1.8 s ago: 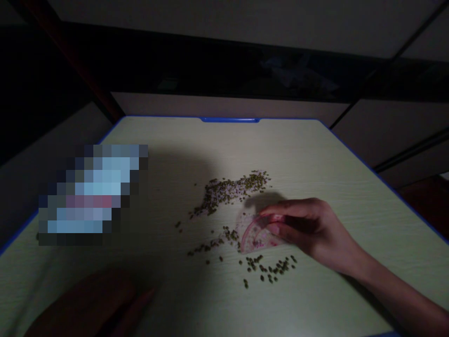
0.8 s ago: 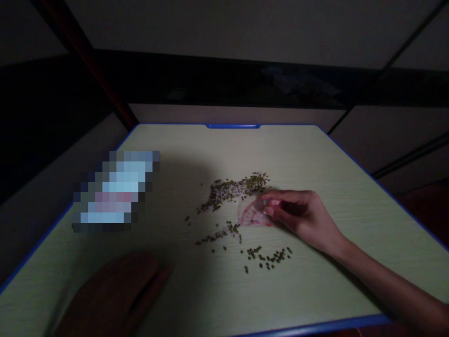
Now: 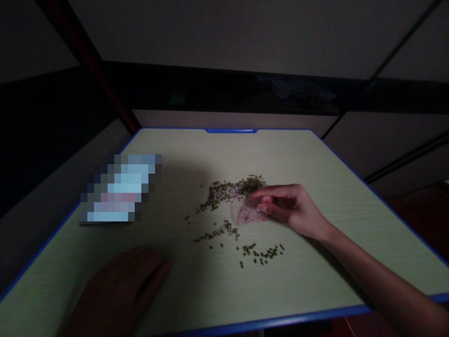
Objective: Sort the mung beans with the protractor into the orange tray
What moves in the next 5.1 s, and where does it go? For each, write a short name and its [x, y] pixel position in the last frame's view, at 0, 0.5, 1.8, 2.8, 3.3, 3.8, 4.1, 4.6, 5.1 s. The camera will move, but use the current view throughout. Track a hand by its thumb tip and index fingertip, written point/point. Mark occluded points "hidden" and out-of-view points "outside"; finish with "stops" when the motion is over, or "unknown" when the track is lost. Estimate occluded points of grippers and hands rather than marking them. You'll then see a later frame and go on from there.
clear pink protractor: [253, 211] [252, 216] [254, 220] [260, 221] [252, 220] [249, 225] [250, 228] [248, 236] [253, 217]
right hand: [259, 209]/[248, 202] [259, 214]/[248, 206] [260, 218]/[249, 212] [266, 219]/[256, 211] [259, 218]/[249, 210] [253, 222]/[243, 215] [254, 224]/[243, 220] [251, 229]/[240, 225] [260, 212]/[249, 206]

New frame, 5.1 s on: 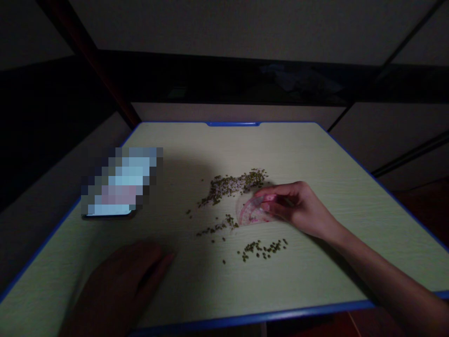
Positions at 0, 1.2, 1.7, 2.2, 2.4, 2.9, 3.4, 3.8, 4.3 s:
clear pink protractor: [255, 211] [256, 211] [253, 214] [255, 213] [253, 214] [248, 214] [252, 226] [253, 208] [243, 203]
right hand: [263, 206]/[252, 200] [263, 207]/[252, 202] [261, 209]/[248, 202] [261, 209]/[249, 204] [259, 211]/[247, 205] [255, 210]/[243, 206] [256, 221]/[245, 218] [260, 207]/[250, 200] [251, 201]/[240, 193]

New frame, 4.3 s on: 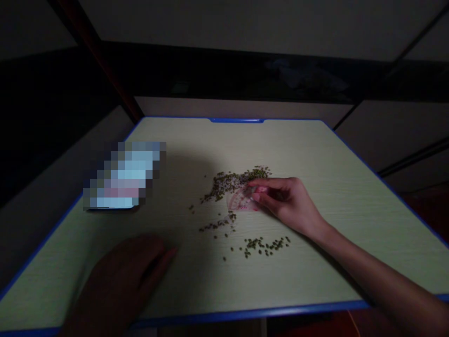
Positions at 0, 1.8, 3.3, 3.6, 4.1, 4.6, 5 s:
clear pink protractor: [245, 199] [255, 223] [253, 219] [253, 208] [251, 202] [246, 201] [253, 201]
right hand: [253, 198]/[243, 190] [260, 217]/[248, 212] [260, 214]/[249, 208] [261, 207]/[250, 198] [262, 200]/[251, 192] [256, 198]/[246, 191] [261, 200]/[250, 191]

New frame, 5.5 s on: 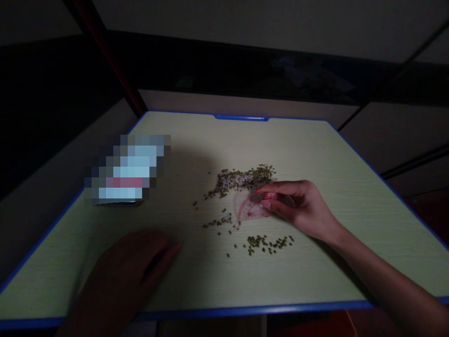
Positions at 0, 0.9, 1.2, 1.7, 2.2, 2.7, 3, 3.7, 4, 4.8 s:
clear pink protractor: [254, 206] [259, 214] [259, 216] [256, 213] [251, 222] [255, 210] [252, 213] [251, 223] [250, 217] [239, 225]
right hand: [262, 205]/[251, 197] [267, 208]/[255, 204] [267, 212]/[255, 207] [264, 209]/[254, 202] [260, 216]/[248, 209] [263, 209]/[253, 200] [259, 209]/[249, 201] [258, 217]/[247, 212] [258, 214]/[247, 206] [247, 219]/[235, 215]

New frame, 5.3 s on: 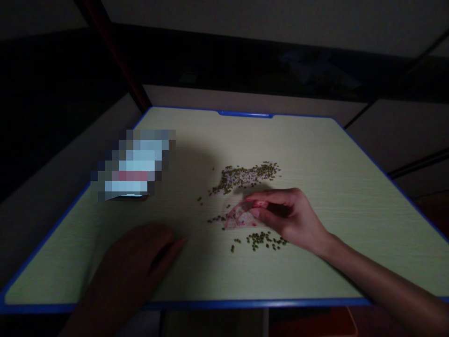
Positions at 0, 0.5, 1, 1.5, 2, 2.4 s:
clear pink protractor: [241, 216] [228, 229] [243, 250] [259, 246] [246, 253] [267, 244]
small cluster of green mung beans: [267, 242] [267, 242] [267, 242] [267, 242] [267, 242] [284, 241]
right hand: [252, 212]/[240, 205] [234, 220]/[221, 219] [242, 239]/[230, 241] [275, 248]/[267, 232] [260, 272]/[252, 249] [281, 266]/[283, 244]

